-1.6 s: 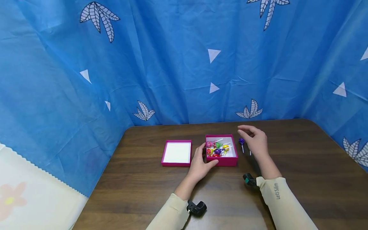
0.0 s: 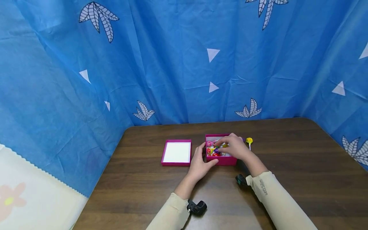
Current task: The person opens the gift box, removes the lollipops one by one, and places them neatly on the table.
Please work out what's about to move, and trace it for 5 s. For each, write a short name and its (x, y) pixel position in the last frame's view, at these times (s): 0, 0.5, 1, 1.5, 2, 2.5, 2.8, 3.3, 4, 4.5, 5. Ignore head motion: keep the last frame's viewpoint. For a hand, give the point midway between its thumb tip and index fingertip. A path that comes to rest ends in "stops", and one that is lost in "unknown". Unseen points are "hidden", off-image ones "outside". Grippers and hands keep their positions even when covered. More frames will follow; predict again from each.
purple lollipop: (217, 151) (216, 151) (216, 151) (217, 149) (216, 147) (217, 145) (217, 142) (223, 135) (248, 128) (256, 133) (258, 139)
right hand: (217, 149) (217, 151) (217, 152) (216, 151) (216, 148) (217, 144) (218, 142) (224, 135) (249, 126) (259, 131) (261, 136)

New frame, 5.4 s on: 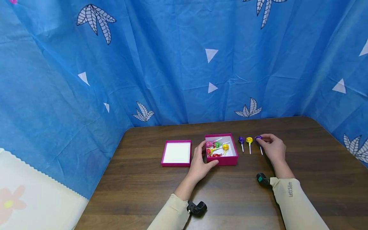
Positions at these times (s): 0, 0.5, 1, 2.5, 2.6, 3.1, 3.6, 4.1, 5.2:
right hand: (262, 138) (261, 139) (261, 139) (251, 126) (247, 126) (227, 140) (217, 152) (214, 156) (214, 157)

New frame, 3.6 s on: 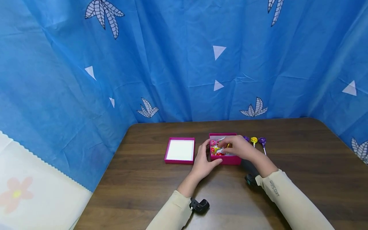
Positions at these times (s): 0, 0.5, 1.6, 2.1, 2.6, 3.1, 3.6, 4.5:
red lollipop: (220, 154) (220, 154) (219, 152) (217, 151) (217, 148) (218, 143) (224, 135) (251, 127)
right hand: (221, 151) (218, 155) (217, 155) (217, 153) (216, 149) (218, 143) (224, 133) (253, 124)

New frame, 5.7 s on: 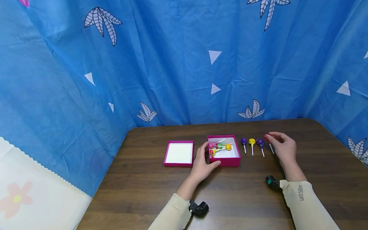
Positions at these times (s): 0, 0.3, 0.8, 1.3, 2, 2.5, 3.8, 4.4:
right hand: (271, 134) (273, 137) (274, 140) (272, 142) (270, 142) (272, 140) (263, 129) (236, 137)

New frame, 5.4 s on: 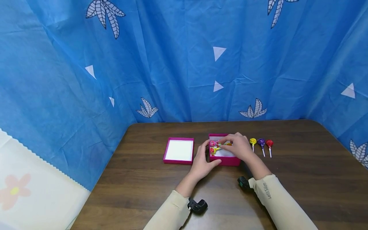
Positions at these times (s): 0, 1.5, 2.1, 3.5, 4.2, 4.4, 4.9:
yellow lollipop: (229, 145) (225, 144) (239, 136) (280, 140) (279, 144) stops
right hand: (221, 145) (228, 138) (249, 133) (289, 147) (288, 151) (288, 153) (286, 156)

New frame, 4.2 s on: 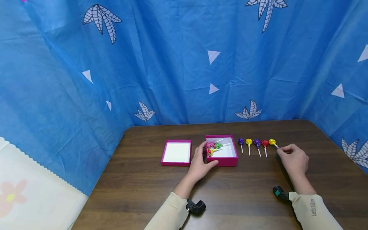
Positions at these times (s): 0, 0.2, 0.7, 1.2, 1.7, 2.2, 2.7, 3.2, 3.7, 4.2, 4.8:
right hand: (283, 150) (283, 153) (281, 156) (280, 155) (280, 151) (281, 149) (268, 139) (248, 135) (228, 139) (216, 145) (211, 151)

